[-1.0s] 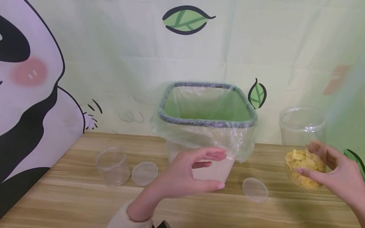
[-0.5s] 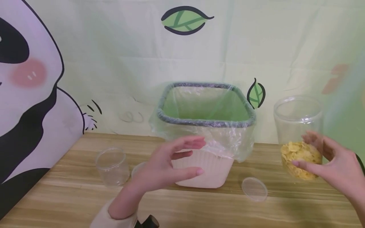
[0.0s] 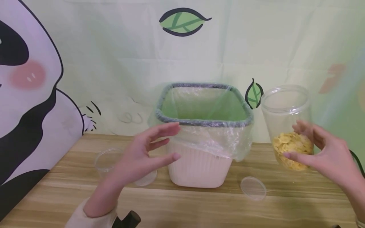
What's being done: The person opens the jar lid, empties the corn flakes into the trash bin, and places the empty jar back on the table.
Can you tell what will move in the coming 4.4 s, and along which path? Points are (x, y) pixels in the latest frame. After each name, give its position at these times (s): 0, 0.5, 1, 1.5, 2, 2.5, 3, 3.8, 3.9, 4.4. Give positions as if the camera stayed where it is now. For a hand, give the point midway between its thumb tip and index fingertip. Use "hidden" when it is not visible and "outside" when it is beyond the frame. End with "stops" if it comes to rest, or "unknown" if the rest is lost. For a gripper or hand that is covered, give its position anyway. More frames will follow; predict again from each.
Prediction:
tall clear plastic jar: (289, 127) (282, 118) (277, 111) (273, 105) (268, 101) (262, 95) (256, 93) (255, 94) (254, 94) (251, 92)
left hand: (178, 139) (160, 122) (156, 112) (160, 107) (163, 108) stops
right hand: (281, 134) (275, 126) (273, 120) (271, 114) (267, 111) (263, 104) (260, 98) (257, 95) (256, 95) (250, 95)

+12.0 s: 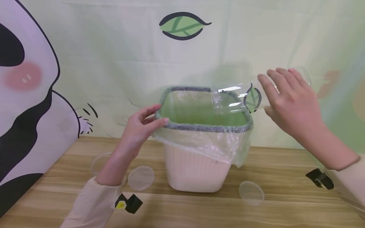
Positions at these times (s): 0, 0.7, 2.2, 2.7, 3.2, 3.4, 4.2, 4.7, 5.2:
tall clear plastic jar: hidden (257, 100) (268, 107) (270, 110) (272, 114) (273, 117) (281, 127) (286, 138) (288, 148)

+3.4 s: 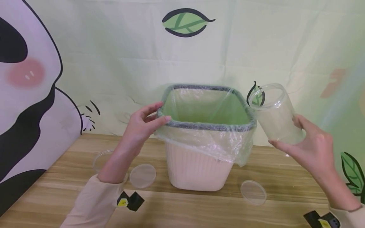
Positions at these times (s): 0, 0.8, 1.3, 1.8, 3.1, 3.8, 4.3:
tall clear plastic jar: (277, 116) (285, 127) (290, 138) (292, 148) (294, 160) (292, 165) (291, 168)
right hand: (273, 129) (278, 139) (282, 144) (283, 151) (282, 163) (281, 166) (281, 169)

